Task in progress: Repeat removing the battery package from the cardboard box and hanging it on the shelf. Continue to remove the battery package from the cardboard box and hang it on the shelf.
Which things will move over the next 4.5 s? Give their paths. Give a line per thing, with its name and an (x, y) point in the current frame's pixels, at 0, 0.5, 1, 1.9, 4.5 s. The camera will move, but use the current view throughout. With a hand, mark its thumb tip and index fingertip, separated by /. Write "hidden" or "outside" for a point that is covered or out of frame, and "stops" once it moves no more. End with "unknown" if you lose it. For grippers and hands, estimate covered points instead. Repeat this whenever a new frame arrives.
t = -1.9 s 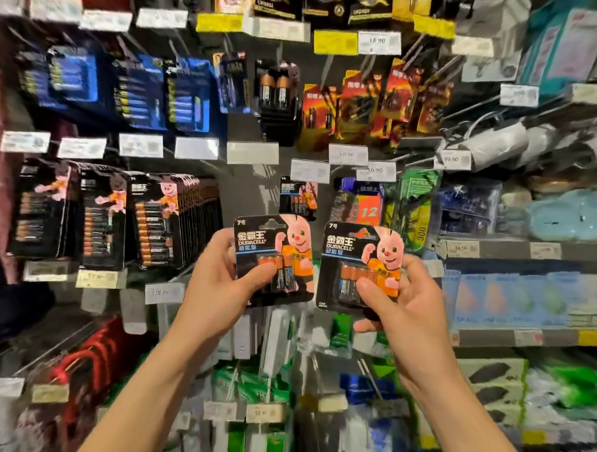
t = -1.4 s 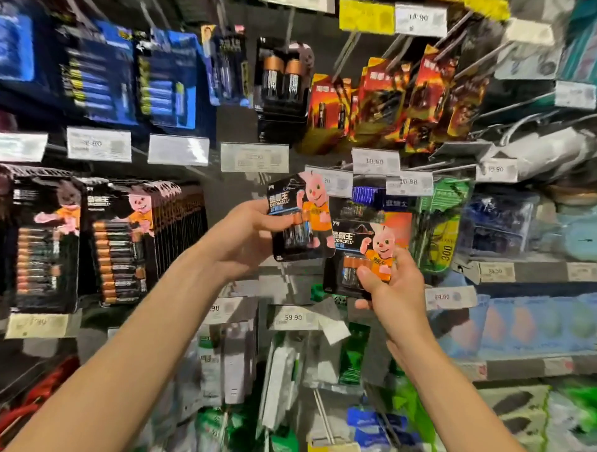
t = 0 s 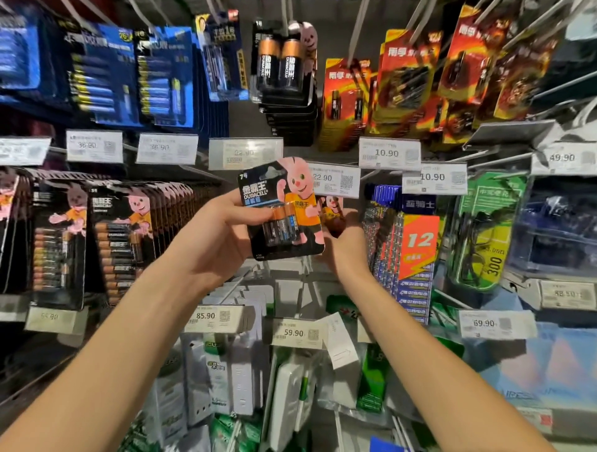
Duracell AAA battery pack: (328, 216) (317, 205) (317, 205) hidden hidden
Duracell AAA battery pack: (282, 209) (303, 258) (337, 246) (320, 218) hidden
hinged 22.90 price tag: (333, 180) (333, 180) (334, 161) (330, 162) hidden
left hand: (274, 223)/(288, 197) (297, 267)/(301, 243) (292, 207)/(304, 168) (298, 202)/(306, 165) unknown
right hand: (322, 220)/(320, 221) (326, 262)/(323, 262) (340, 262)/(339, 253) (322, 233)/(322, 227) unknown

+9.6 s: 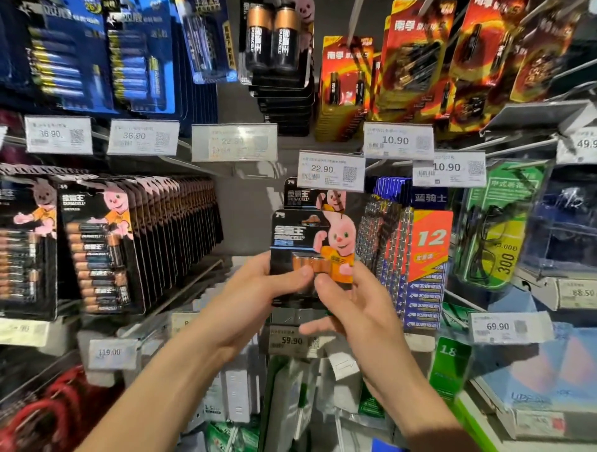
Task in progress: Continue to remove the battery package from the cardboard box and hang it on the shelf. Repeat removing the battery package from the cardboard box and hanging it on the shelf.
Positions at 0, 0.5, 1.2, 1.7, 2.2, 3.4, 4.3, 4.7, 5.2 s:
Duracell AAA battery pack: (312, 256) (340, 242) (317, 218) (309, 217) stops
hinged 22.90 price tag: (331, 171) (337, 143) (335, 144) (329, 171) stops
left hand: (308, 272)/(319, 261) (302, 148)/(325, 147) (293, 164)/(315, 147) (263, 235)/(279, 211) outside/(162, 447) outside outside outside outside
right hand: (322, 272)/(310, 264) (346, 253)/(346, 260) (322, 227)/(319, 233) (331, 263)/(338, 251) outside/(289, 450) outside outside outside outside

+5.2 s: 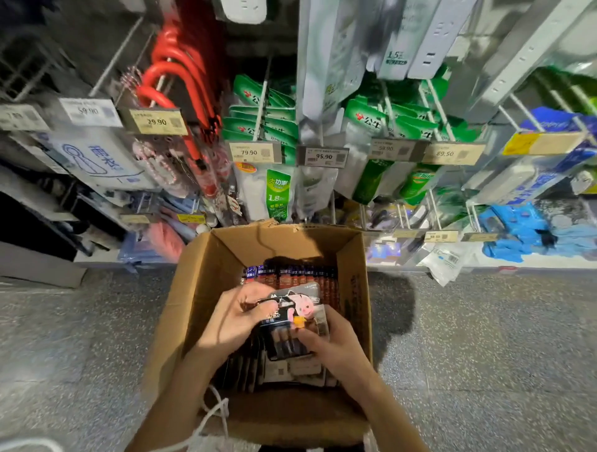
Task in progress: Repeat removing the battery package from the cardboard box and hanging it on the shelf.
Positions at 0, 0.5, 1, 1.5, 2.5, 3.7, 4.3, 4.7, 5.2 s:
Duracell AA battery pack: (312, 308) (401, 314) (491, 416) outside hidden hidden hidden hidden hidden
Duracell AA battery pack: (285, 325) (299, 307) (341, 310) (419, 392) hidden hidden hidden hidden hidden
left hand: (284, 302)/(280, 295) (326, 349)/(304, 279) (353, 333)/(340, 279) (463, 409)/(445, 346) unknown
right hand: (300, 333)/(302, 314) (346, 342)/(343, 293) (418, 419)/(399, 294) (513, 368)/(518, 360) unknown

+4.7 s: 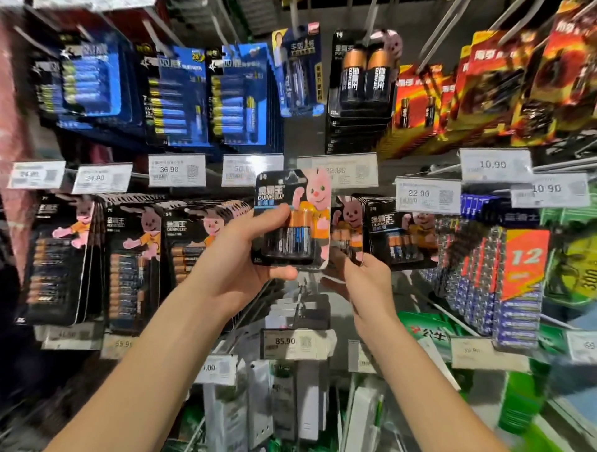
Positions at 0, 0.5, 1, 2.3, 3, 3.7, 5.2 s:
Duracell AA battery pack: (341, 233) (330, 202) hidden hidden hidden hidden hidden
Duracell AA battery pack: (291, 219) (329, 248) (334, 236) (336, 234) (333, 235) (334, 233) (328, 223)
left hand: (295, 214)/(307, 216) (324, 236)/(330, 236) (318, 221)/(323, 233) (318, 219)/(318, 232) (313, 222)/(316, 236) (324, 234)/(305, 235) (329, 224)/(320, 227)
right hand: (330, 250)/(333, 256) (336, 261)/(334, 256) (340, 243)/(335, 241) (345, 235)/(342, 242) (341, 242)/(341, 242) (335, 261)/(344, 259) (334, 252)/(339, 247)

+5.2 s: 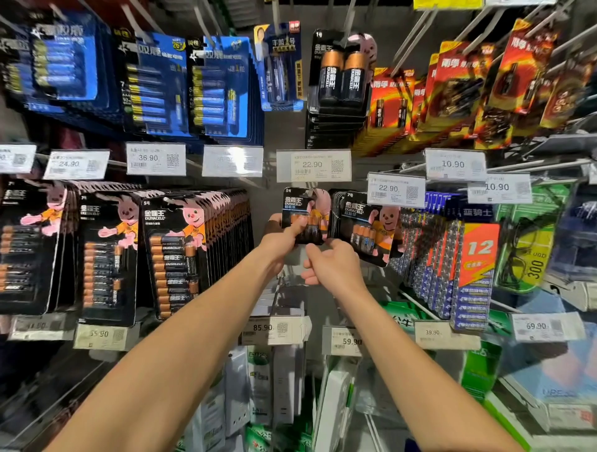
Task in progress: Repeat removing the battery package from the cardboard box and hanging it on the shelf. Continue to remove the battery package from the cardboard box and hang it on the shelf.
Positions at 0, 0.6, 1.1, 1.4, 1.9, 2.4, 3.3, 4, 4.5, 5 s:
left hand: (307, 218)/(298, 220) (310, 226)/(307, 221) (297, 240)/(275, 235) (280, 296)/(277, 275) outside outside outside outside outside outside
right hand: (311, 244)/(317, 239) (311, 264)/(318, 251) (310, 281)/(305, 285) (291, 317)/(283, 319) outside outside outside outside outside outside

